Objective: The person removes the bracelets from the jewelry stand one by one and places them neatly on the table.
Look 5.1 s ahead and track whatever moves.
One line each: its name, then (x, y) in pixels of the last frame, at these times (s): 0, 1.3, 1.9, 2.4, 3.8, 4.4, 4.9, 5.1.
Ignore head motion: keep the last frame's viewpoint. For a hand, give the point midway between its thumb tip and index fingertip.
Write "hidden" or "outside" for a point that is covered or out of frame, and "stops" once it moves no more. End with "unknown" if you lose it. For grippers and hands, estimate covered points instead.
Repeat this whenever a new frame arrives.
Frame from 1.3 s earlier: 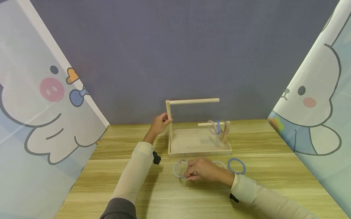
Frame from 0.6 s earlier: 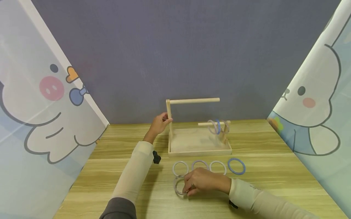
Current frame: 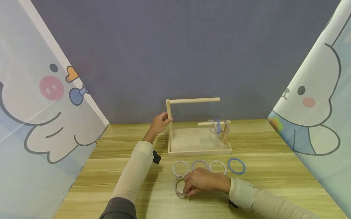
right hand: (186, 202) (186, 201) (186, 203) (187, 203) (188, 181) (190, 171) (194, 162) (196, 159)

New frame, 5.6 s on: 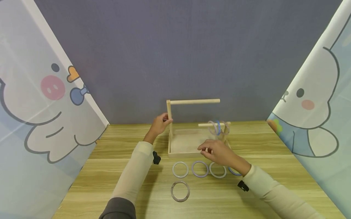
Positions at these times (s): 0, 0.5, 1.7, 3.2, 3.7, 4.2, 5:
right hand: (200, 154) (205, 149) (219, 134) (217, 128) (214, 127) (212, 126) (209, 126)

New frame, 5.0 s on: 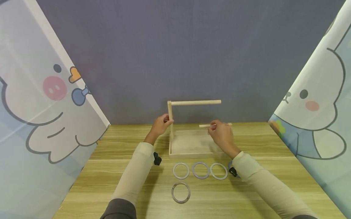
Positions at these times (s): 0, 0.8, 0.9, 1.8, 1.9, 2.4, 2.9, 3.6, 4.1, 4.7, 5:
right hand: (212, 127) (215, 129) (216, 129) (216, 129) (216, 129) (217, 131) (216, 130) (214, 129) (210, 129) (205, 131) (205, 134)

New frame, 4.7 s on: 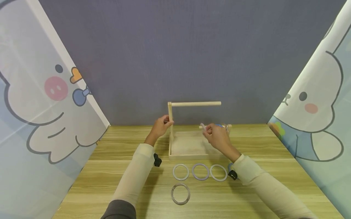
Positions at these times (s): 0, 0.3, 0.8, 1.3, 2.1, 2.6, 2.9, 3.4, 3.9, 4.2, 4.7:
pale pink bracelet: (205, 129) (204, 130) (202, 129) (198, 134) (201, 147) (205, 156) (206, 160) (205, 173) (205, 187) (206, 189) (206, 194)
right hand: (205, 132) (205, 134) (203, 134) (200, 141) (203, 156) (207, 166) (209, 170) (210, 185) (210, 199) (211, 204) (211, 208)

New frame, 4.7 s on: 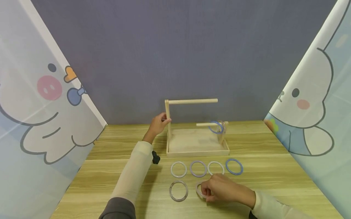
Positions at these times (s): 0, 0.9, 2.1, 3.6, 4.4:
right hand: (208, 204) (207, 210) (205, 187) (214, 147) (219, 136)

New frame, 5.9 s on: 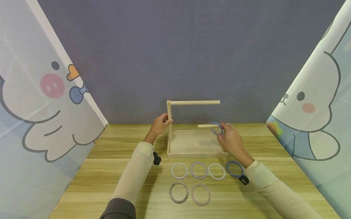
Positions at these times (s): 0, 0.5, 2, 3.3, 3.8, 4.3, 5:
periwinkle blue bracelet: (217, 128) (218, 129) (218, 128) (215, 126) (211, 127) (208, 127) (207, 130)
right hand: (221, 131) (221, 132) (218, 132) (217, 133) (212, 133) (209, 133) (209, 137)

